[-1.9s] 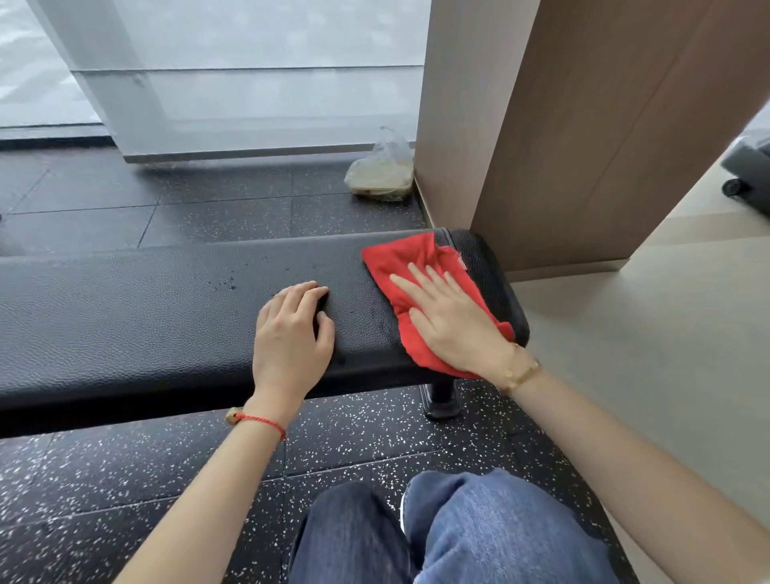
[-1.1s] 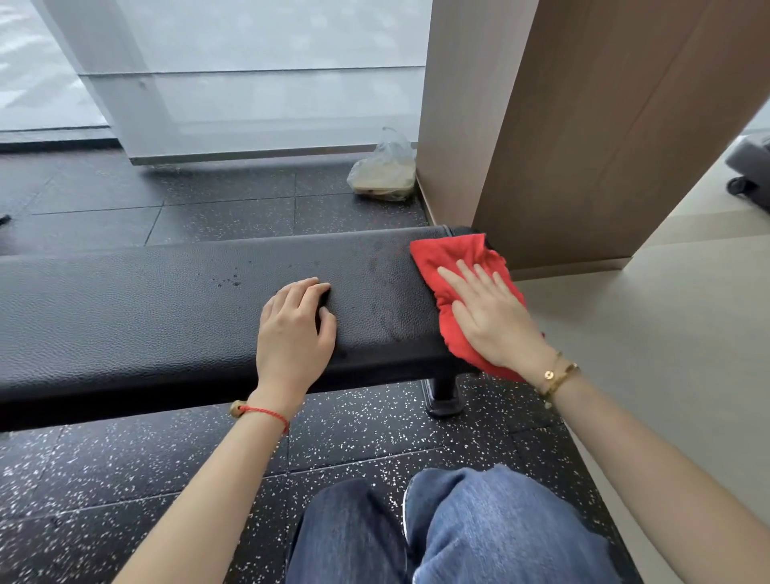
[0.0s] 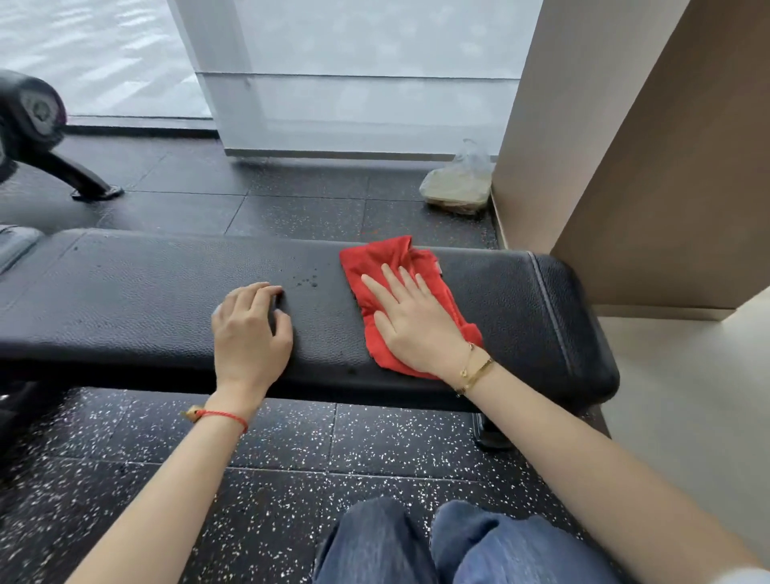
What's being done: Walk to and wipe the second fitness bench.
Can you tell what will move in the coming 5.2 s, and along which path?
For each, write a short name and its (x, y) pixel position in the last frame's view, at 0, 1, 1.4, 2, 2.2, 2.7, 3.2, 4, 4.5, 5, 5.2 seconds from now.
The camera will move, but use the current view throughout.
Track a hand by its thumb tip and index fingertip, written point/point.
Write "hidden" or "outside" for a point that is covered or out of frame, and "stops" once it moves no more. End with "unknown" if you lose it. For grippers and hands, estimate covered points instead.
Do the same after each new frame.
red cleaning cloth: (404, 303) (421, 282) (386, 340) (363, 331) (422, 324) (369, 306) (329, 292) (448, 282) (470, 316) (382, 307) (370, 332)
right hand: (380, 310)/(370, 272) (390, 277)/(391, 243) (364, 356)/(353, 313) (338, 346)/(327, 304) (398, 329)/(388, 289) (351, 316)/(331, 281) (312, 302)/(292, 271) (423, 277)/(418, 244) (449, 314)/(441, 276) (353, 315)/(346, 274) (345, 349)/(330, 307)

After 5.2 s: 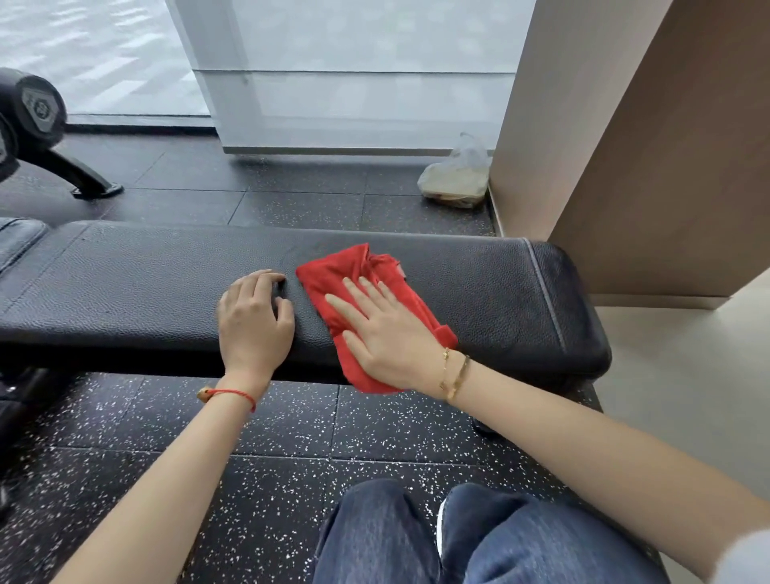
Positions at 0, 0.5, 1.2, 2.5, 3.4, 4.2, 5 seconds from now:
red cleaning cloth: (371, 314) (357, 322) (409, 303) (554, 296) (493, 306) (499, 313) (499, 322)
left hand: (278, 303)/(279, 280) (278, 302)/(277, 282) (277, 302)/(279, 281) (399, 304)/(398, 284) stops
right hand: (347, 331)/(331, 291) (338, 338)/(319, 301) (387, 310)/(375, 274) (536, 281)/(535, 251) (468, 307)/(460, 269) (474, 312)/(464, 274) (473, 320)/(464, 280)

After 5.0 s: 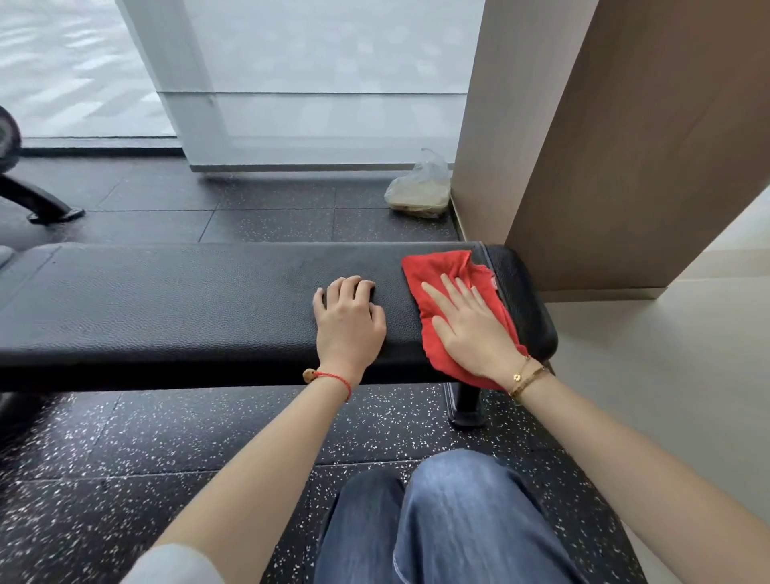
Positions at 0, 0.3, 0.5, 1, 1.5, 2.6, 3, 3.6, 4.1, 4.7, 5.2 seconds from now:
red cleaning cloth: (460, 315) (437, 277) (403, 279) (342, 267) (338, 291) (290, 288) (275, 283) (337, 278) (431, 265) (486, 273) (497, 285)
left hand: (370, 307)/(370, 289) (370, 306)/(370, 288) (362, 307)/(362, 291) (272, 304)/(272, 285) (235, 312)/(233, 293) (207, 309)/(201, 287) (209, 308)/(202, 287) (237, 294)/(227, 276) (315, 291)/(307, 271) stops
right hand: (437, 315)/(427, 280) (412, 273)/(407, 244) (380, 283)/(366, 252) (318, 268)/(306, 241) (318, 297)/(297, 267) (272, 301)/(249, 272) (250, 294)/(232, 263) (311, 285)/(300, 253) (409, 259)/(406, 230) (465, 261)/(466, 235) (473, 275)/(471, 245)

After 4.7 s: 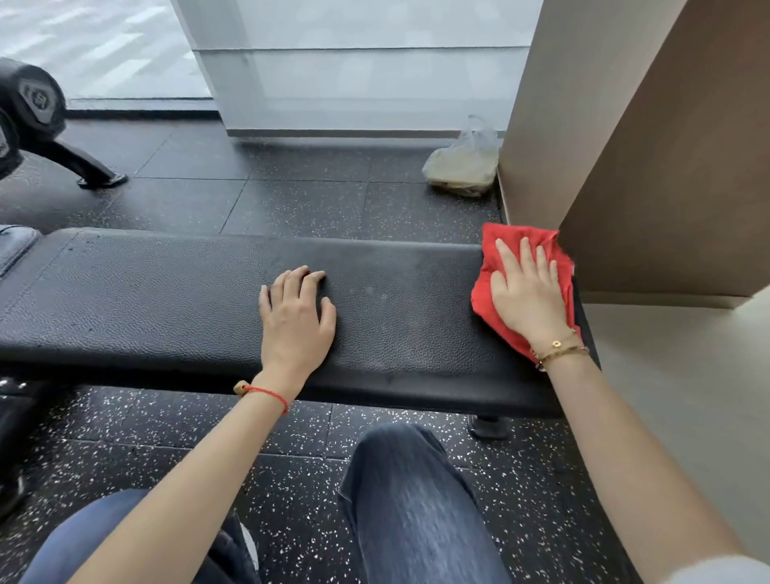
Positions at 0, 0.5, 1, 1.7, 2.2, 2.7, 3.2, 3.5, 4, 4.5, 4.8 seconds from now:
red cleaning cloth: (525, 289) (537, 306) (430, 323) (253, 282) (177, 281) (177, 273) (139, 255) (115, 252) (113, 274) (92, 307) (123, 256)
left hand: (323, 301)/(316, 274) (324, 302)/(317, 274) (324, 301)/(317, 275) (154, 313)/(159, 287) (94, 303)/(100, 284) (88, 301)/(96, 282) outside/(2, 294) stops
right hand: (500, 273)/(505, 240) (508, 291)/(510, 253) (405, 331)/(387, 290) (219, 289)/(210, 255) (143, 284)/(138, 251) (144, 277)/(137, 245) (103, 261)/(92, 232) (80, 261)/(64, 235) (77, 285)/(63, 251) (54, 324)/(46, 285) (86, 262)/(81, 229)

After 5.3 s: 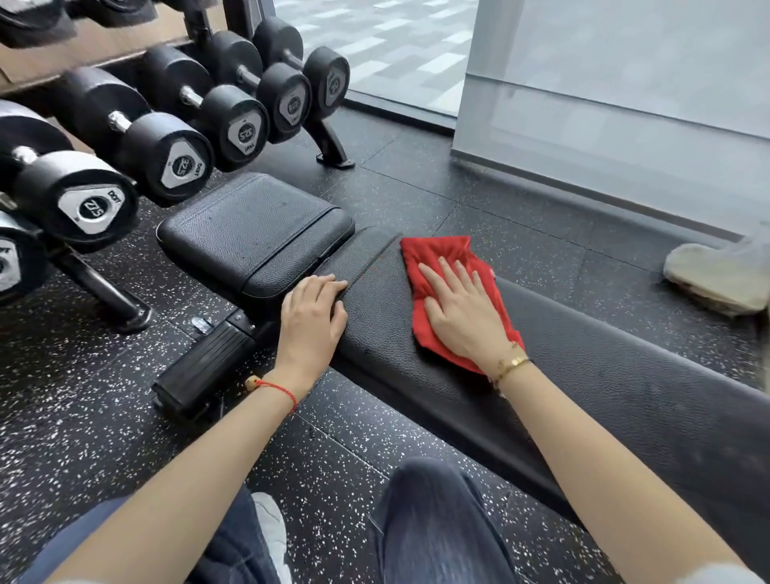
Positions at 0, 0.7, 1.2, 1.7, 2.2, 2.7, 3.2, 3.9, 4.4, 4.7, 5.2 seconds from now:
red cleaning cloth: (457, 302) (442, 286) (433, 288) (392, 302) (411, 332) (440, 301) (459, 289) (405, 268) (467, 304) (517, 367) (521, 380)
left hand: (336, 306)/(340, 287) (337, 306)/(340, 287) (340, 305)/(340, 282) (324, 294)/(320, 262) (340, 296)/(336, 267) (349, 299)/(346, 275) (349, 299)/(346, 276) (347, 298)/(346, 275) (356, 297)/(348, 271) (402, 307)/(392, 280) (424, 318)/(412, 291)
right hand: (429, 295)/(424, 261) (414, 279)/(412, 246) (409, 283)/(404, 249) (365, 311)/(355, 273) (381, 338)/(376, 297) (410, 303)/(410, 265) (431, 281)/(430, 247) (380, 271)/(372, 238) (434, 302)/(437, 263) (485, 367)/(480, 321) (484, 380)/(482, 332)

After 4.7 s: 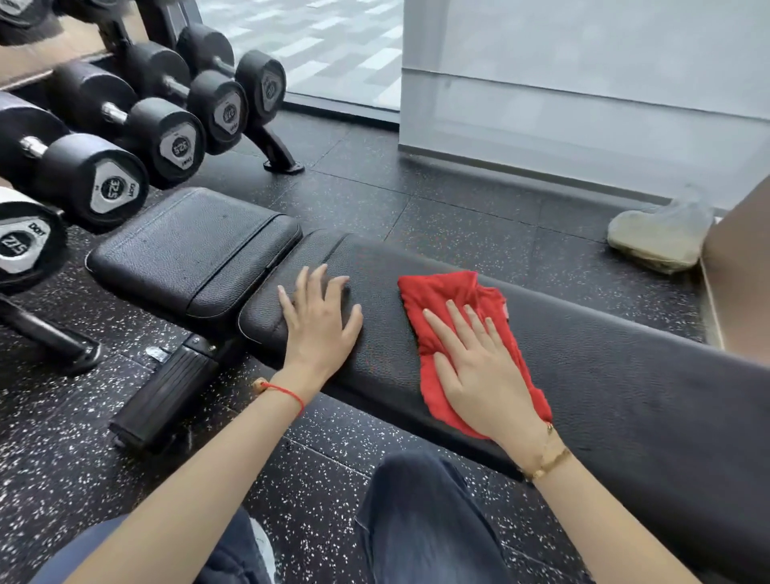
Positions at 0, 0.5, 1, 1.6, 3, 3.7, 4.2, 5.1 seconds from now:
red cleaning cloth: (469, 349) (474, 362) (509, 343) (636, 384) (502, 394) (489, 355) (369, 310) (257, 252)
left hand: (355, 306)/(342, 280) (377, 314)/(363, 289) (375, 314)/(362, 291) (442, 343)/(433, 314) (437, 347)/(430, 313) (428, 342)/(424, 303) (299, 321)/(294, 290) (145, 243)/(144, 226)
right hand: (440, 354)/(430, 310) (440, 367)/(433, 320) (472, 340)/(475, 297) (598, 363)/(611, 322) (462, 396)/(473, 355) (451, 354)/(446, 310) (340, 312)/(325, 280) (228, 250)/(223, 223)

